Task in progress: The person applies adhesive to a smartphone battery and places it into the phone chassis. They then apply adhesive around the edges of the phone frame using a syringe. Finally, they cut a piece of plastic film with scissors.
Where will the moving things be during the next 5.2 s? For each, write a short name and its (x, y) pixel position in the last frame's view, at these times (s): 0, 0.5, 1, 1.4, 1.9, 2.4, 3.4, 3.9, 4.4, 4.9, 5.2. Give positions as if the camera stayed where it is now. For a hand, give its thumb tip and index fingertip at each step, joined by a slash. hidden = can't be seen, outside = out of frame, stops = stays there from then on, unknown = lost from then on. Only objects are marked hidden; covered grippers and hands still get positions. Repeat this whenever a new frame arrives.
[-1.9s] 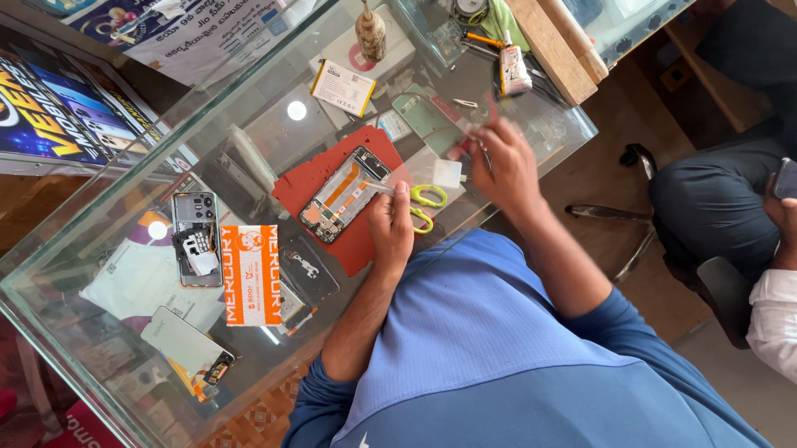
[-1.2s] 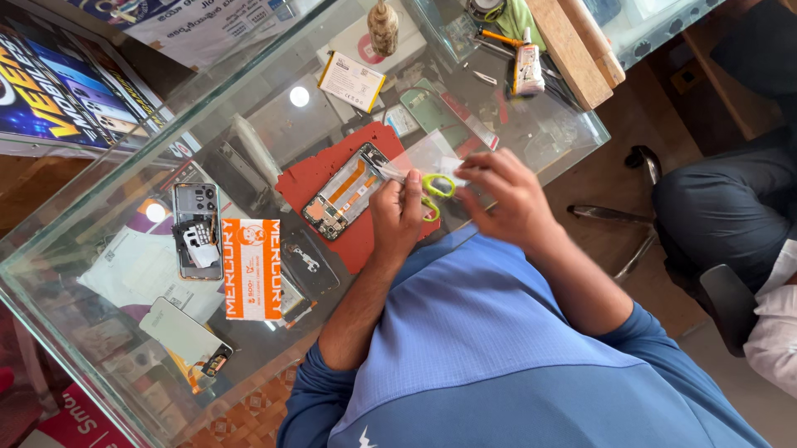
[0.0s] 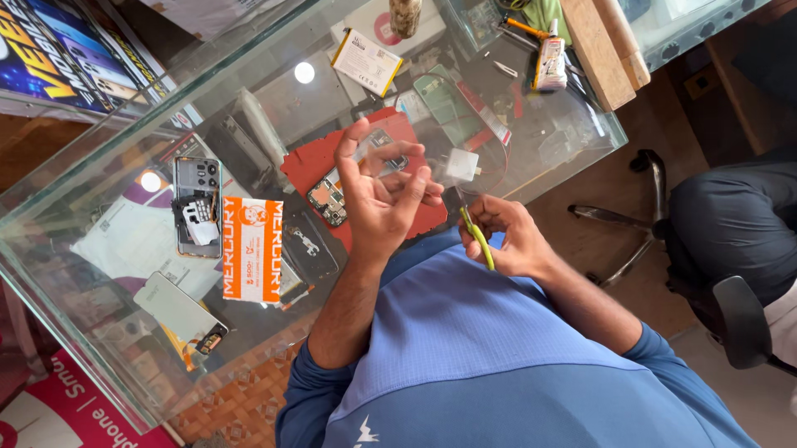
green-handled scissors: (471, 225) (477, 211) (477, 210) (474, 206) (471, 199) (468, 192) (466, 178) (465, 173) (452, 205) (439, 224) (425, 212)
clear plastic film sheet: (389, 157) (391, 153) (392, 152) (390, 151) (392, 145) (405, 152) (421, 165) (424, 167) (440, 198) (469, 205) (452, 193)
left hand: (421, 172)/(366, 121) (424, 172)/(365, 119) (423, 169)/(363, 119) (421, 166)/(360, 117) (423, 164)/(368, 108) (430, 171)/(382, 111) (435, 188)/(399, 133) (426, 183)/(388, 138) (424, 195)/(434, 197) (448, 191)/(456, 198) (437, 185)/(447, 193)
right hand: (466, 248)/(468, 226) (465, 234)/(473, 217) (464, 231)/(474, 215) (460, 231)/(473, 215) (460, 215)/(468, 213) (460, 201)/(466, 208) (469, 175)/(456, 201) (455, 168)/(456, 193) (441, 207)/(444, 205) (436, 215)/(454, 207) (469, 230)/(449, 210)

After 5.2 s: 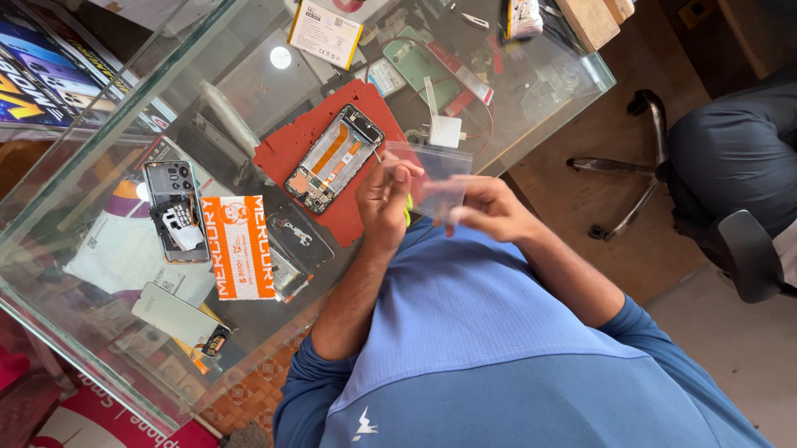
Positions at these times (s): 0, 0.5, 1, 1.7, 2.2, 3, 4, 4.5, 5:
green-handled scissors: (405, 202) (409, 213) (407, 210) (402, 207) (402, 188) (449, 196) (460, 178) (456, 184) (450, 172)
clear plastic film sheet: (430, 178) (581, 142) hidden hidden hidden hidden hidden hidden hidden
narrow clear plastic strip: (431, 97) (431, 97) (431, 97) (431, 97) (431, 97) (463, 147) (411, 133) (429, 133) (428, 138)
red phone back panel: (461, 73) (461, 73) (453, 60) (489, 51) stops
left hand: (413, 171)/(425, 177) (406, 190)/(431, 180) (395, 195)/(423, 182) (392, 183)/(409, 169) (383, 146)/(396, 124) (442, 149)/(455, 149) (405, 132)/(419, 124) (418, 134)/(421, 128) (424, 144)/(428, 138)
right hand: (451, 216)/(429, 196) (578, 149)/(580, 141) (443, 95)/(451, 31) (484, 87)/(511, 51) (446, 176)/(440, 133) (480, 139)/(482, 136) (465, 188)/(463, 159) (455, 197)/(451, 172) (447, 187)/(446, 168)

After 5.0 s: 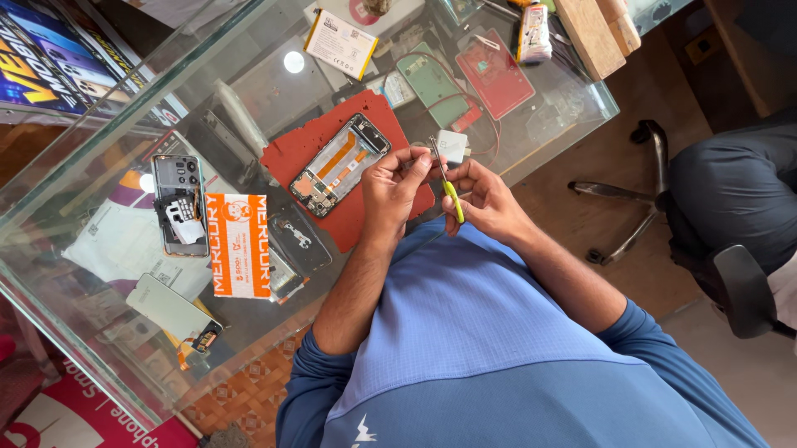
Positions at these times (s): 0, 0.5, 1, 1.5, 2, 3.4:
green-handled scissors: (448, 187) (442, 188) (440, 186) (441, 185) (441, 186) (430, 168)
left hand: (425, 157)/(430, 152) (419, 157)/(425, 150) (416, 154)/(420, 149) (416, 153)/(421, 148) (415, 155)/(420, 152) (359, 155)/(365, 149)
right hand: (445, 201)/(445, 183) (437, 202)/(439, 187) (438, 199)/(439, 189) (438, 197)/(438, 189) (440, 196)/(441, 189) (442, 155)/(439, 127)

